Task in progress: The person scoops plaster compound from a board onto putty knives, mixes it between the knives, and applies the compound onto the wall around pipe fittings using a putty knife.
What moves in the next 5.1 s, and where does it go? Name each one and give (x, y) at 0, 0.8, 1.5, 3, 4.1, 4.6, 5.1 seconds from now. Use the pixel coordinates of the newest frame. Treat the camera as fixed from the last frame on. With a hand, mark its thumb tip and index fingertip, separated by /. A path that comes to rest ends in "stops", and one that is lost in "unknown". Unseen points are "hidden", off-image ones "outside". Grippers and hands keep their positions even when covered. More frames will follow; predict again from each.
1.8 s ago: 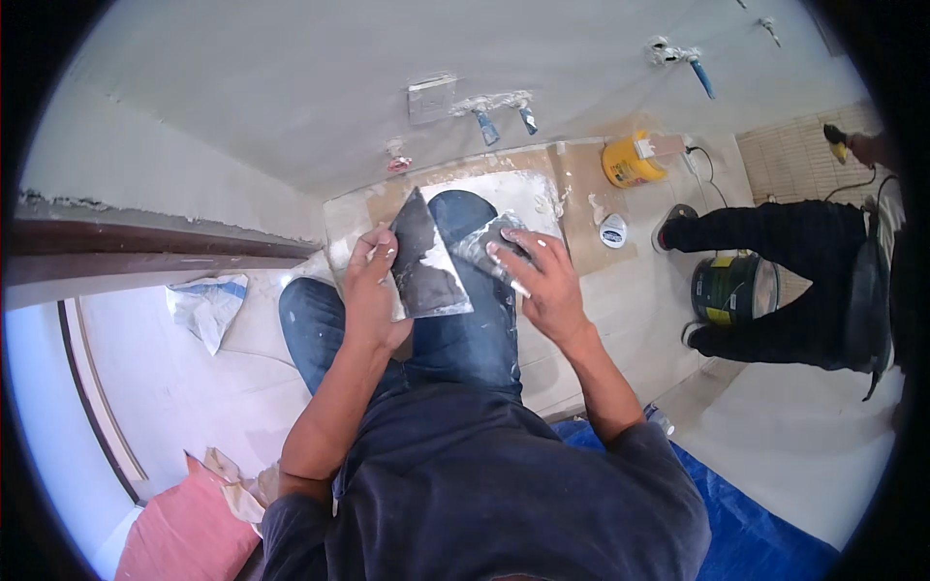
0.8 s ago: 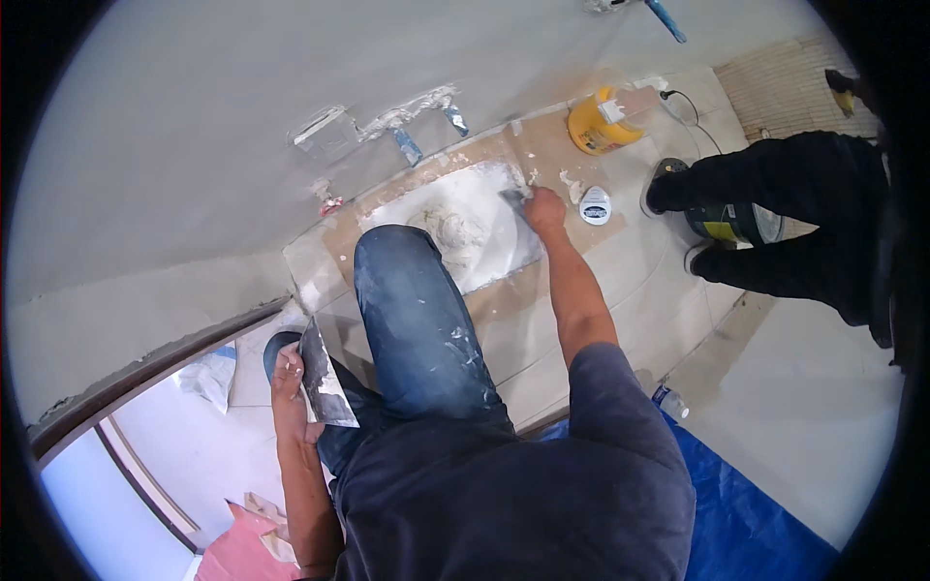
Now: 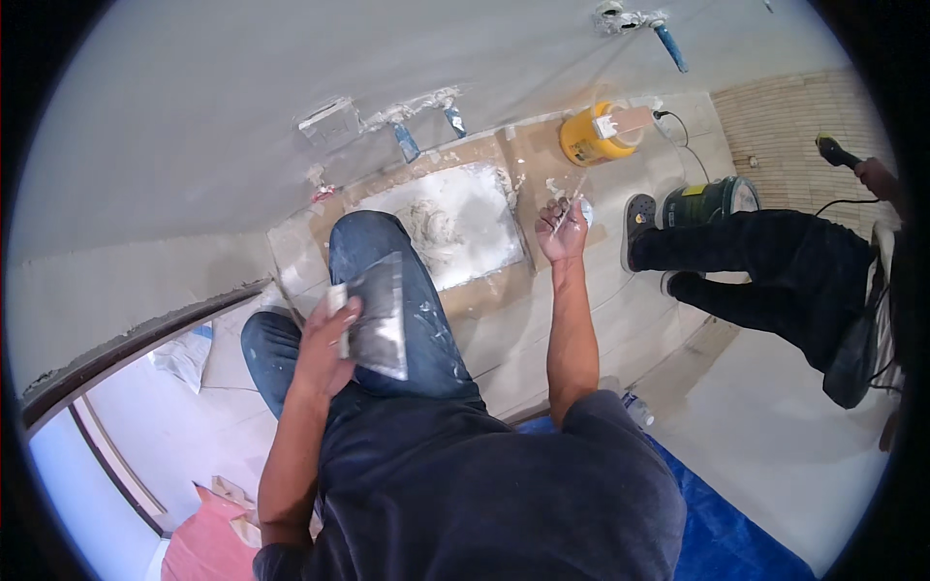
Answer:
wide steel putty knife with white grip: (373, 317) (535, 286) (495, 286) (286, 389) (276, 390) (265, 398) (271, 387)
wide steel putty knife with white grip: (570, 205) (577, 300) (555, 307) (551, 251) (457, 239) (456, 230) (454, 239)
left hand: (357, 298)/(362, 284) (529, 259)/(530, 248) (481, 264)/(471, 246) (265, 383)/(268, 361) (257, 383)/(262, 364) (247, 389)/(252, 371) (251, 380)/(256, 364)
right hand: (574, 194)/(564, 197) (588, 264)/(580, 266) (565, 322)/(554, 310) (557, 245)/(556, 247) (465, 251)/(449, 244) (468, 244)/(459, 242) (470, 247)/(459, 243)

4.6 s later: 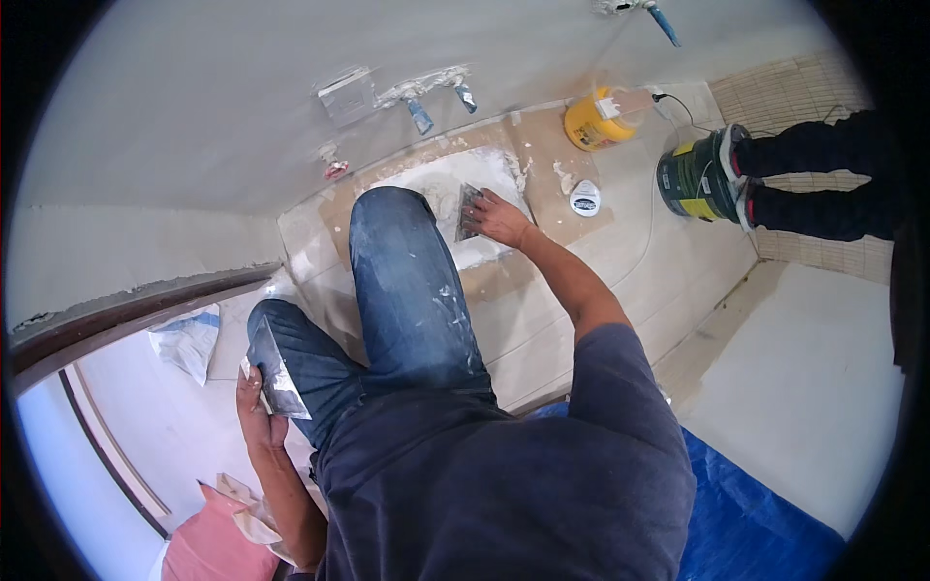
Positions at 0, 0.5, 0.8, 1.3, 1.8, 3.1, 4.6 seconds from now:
wide steel putty knife with white grip: (273, 372) (280, 360) (283, 359) (274, 370) (278, 361) stops
wide steel putty knife with white grip: (469, 212) (468, 222) (470, 216) (456, 199) (488, 213) (471, 205) (472, 231)
left hand: (255, 360)/(260, 344) (259, 351)/(265, 336) (260, 350)/(267, 335) (252, 360)/(260, 344) (259, 349)/(265, 335) (262, 343)/(268, 328) (257, 350)/(265, 336)
right hand: (482, 226)/(473, 224) (484, 229)/(473, 226) (473, 227)/(461, 222) (470, 207)/(465, 207) (500, 210)/(499, 199) (483, 203)/(479, 186) (477, 231)/(471, 226)

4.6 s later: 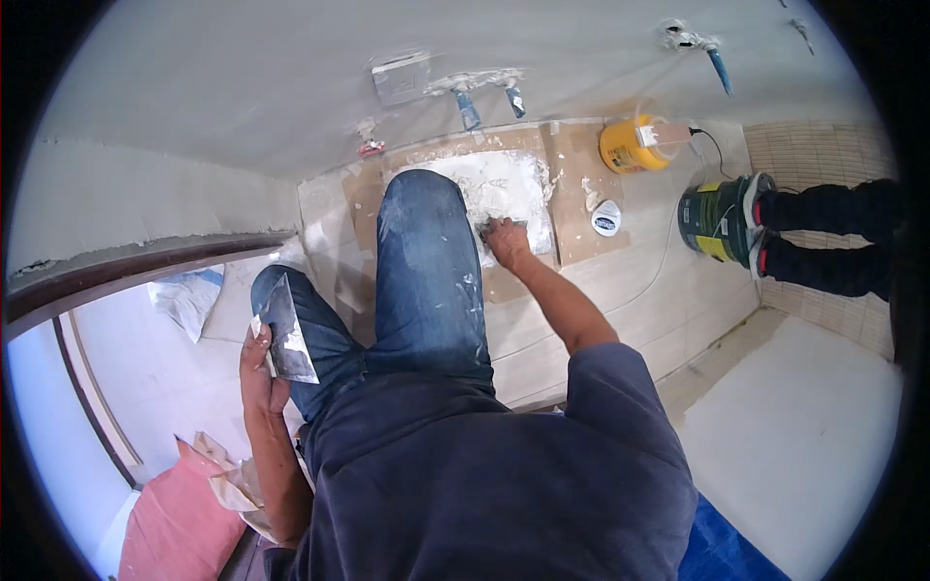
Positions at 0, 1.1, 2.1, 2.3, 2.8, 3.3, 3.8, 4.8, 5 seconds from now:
wide steel putty knife with white grip: (490, 232) (495, 204) (482, 244) (472, 220) (489, 214) (503, 207) (506, 212) (484, 244) (489, 223)
right hand: (495, 233)/(490, 227) (501, 200)/(494, 193) (493, 226)/(506, 230) (498, 202)/(502, 206) (504, 213)/(506, 198) (503, 211)/(500, 202) (503, 212)/(500, 204) (497, 226)/(504, 228) (501, 205)/(506, 206)

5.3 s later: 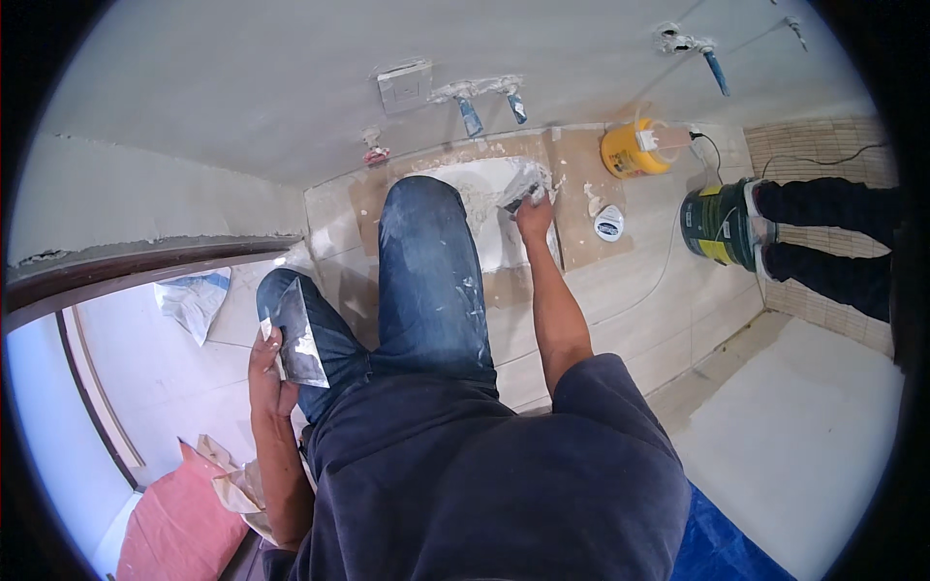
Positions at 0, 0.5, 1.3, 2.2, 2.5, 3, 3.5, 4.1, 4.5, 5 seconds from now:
wide steel putty knife with white grip: (295, 337) (299, 338) (304, 338) (301, 335) (305, 332) (319, 325) (399, 283) (360, 308) (324, 324) (340, 308)
wide steel putty knife with white grip: (523, 193) (494, 226) (496, 217) (496, 233) (494, 235) (494, 238) (534, 223) (532, 219) (494, 225) (505, 223)
left hand: (276, 325)/(284, 310) (281, 324)/(288, 309) (285, 326)/(292, 311) (280, 324)/(287, 309) (282, 320)/(289, 306) (302, 306)/(311, 292) (378, 261)/(385, 245) (333, 294)/(339, 275) (302, 313)/(307, 298) (322, 292)/(329, 275)
right hand: (525, 193)/(533, 183) (504, 224)/(501, 218) (506, 216)/(502, 207) (496, 219)/(499, 217) (487, 221)/(488, 220) (500, 220)/(502, 214) (537, 214)/(537, 205) (530, 206)/(539, 201) (497, 215)/(506, 208) (513, 215)/(516, 208)

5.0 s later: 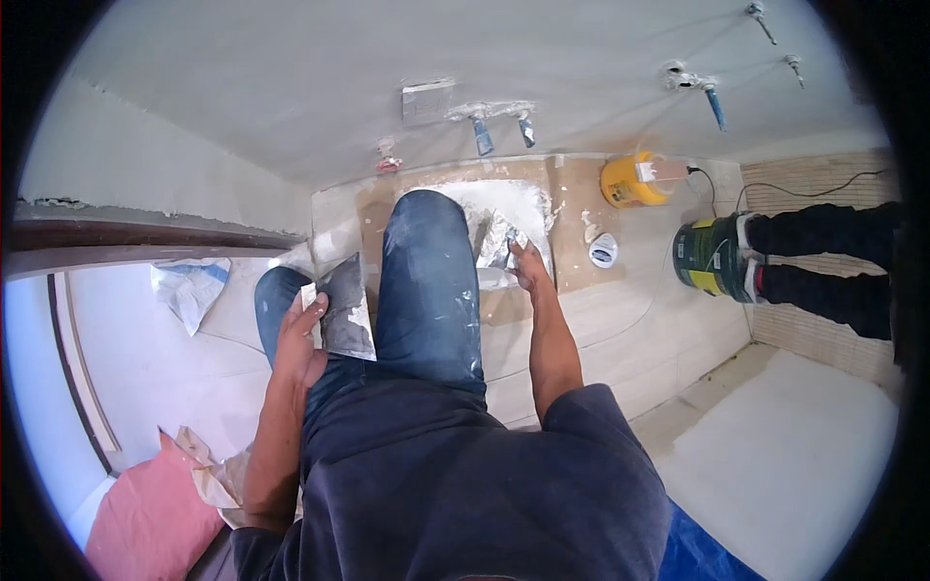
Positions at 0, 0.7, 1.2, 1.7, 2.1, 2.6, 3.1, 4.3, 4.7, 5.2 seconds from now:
wide steel putty knife with white grip: (341, 309) (377, 223) (266, 297) (290, 350) (241, 337) (237, 327) (235, 329) (235, 332) (238, 329) (261, 339)
wide steel putty knife with white grip: (501, 244) (427, 266) (347, 275) (315, 300) (310, 282) (279, 342) (271, 338) (276, 317) (328, 303) (353, 327)
left hand: (326, 292)/(333, 277) (351, 212)/(361, 199) (230, 301)/(236, 282) (250, 331)/(259, 307) (213, 342)/(218, 322) (211, 341)/(215, 324) (209, 346)/(217, 329) (208, 348)/(215, 330) (209, 332)/(216, 313) (229, 331)/(238, 309)
right hand: (510, 236)/(513, 230) (438, 271)/(414, 243) (374, 277)/(353, 250) (304, 284)/(294, 256) (311, 288)/(319, 257) (293, 365)/(281, 339) (284, 359)/(274, 323) (287, 339)/(285, 309) (329, 293)/(329, 277) (340, 289)/(334, 266)

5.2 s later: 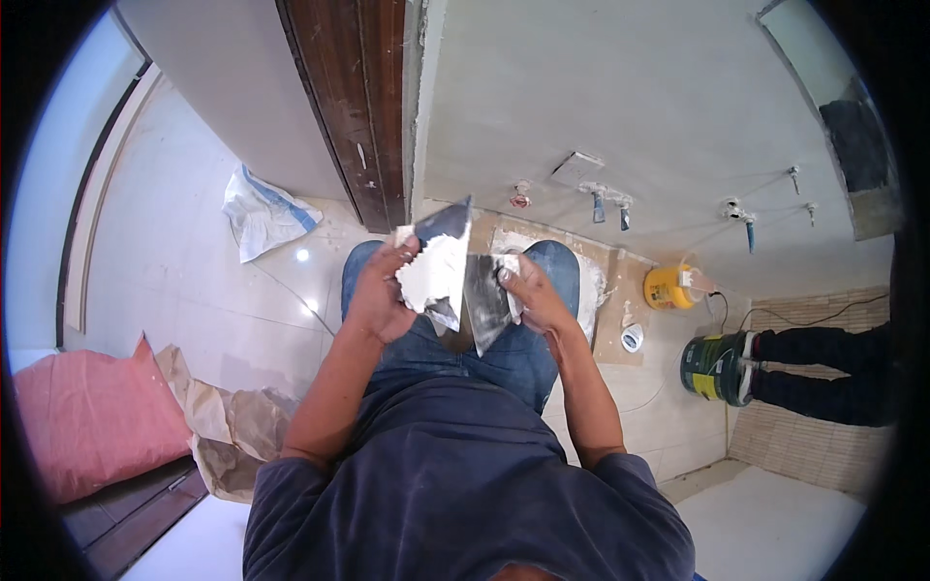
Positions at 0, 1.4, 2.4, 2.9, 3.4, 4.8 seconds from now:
wide steel putty knife with white grip: (437, 261) (467, 236) (516, 247) (492, 252) (478, 267) (492, 270)
wide steel putty knife with white grip: (490, 298) (413, 199) (436, 262) (438, 267) (436, 264) (417, 247)
left hand: (412, 240)/(426, 229) (426, 244)/(443, 236) (420, 266)/(413, 247) (429, 272)/(421, 255) (427, 270)/(420, 253) (395, 251)/(391, 235)
right hand: (502, 262)/(492, 246) (454, 280)/(475, 246) (552, 255)/(536, 245) (533, 263)/(508, 241) (498, 281)/(483, 255) (513, 270)/(495, 263)

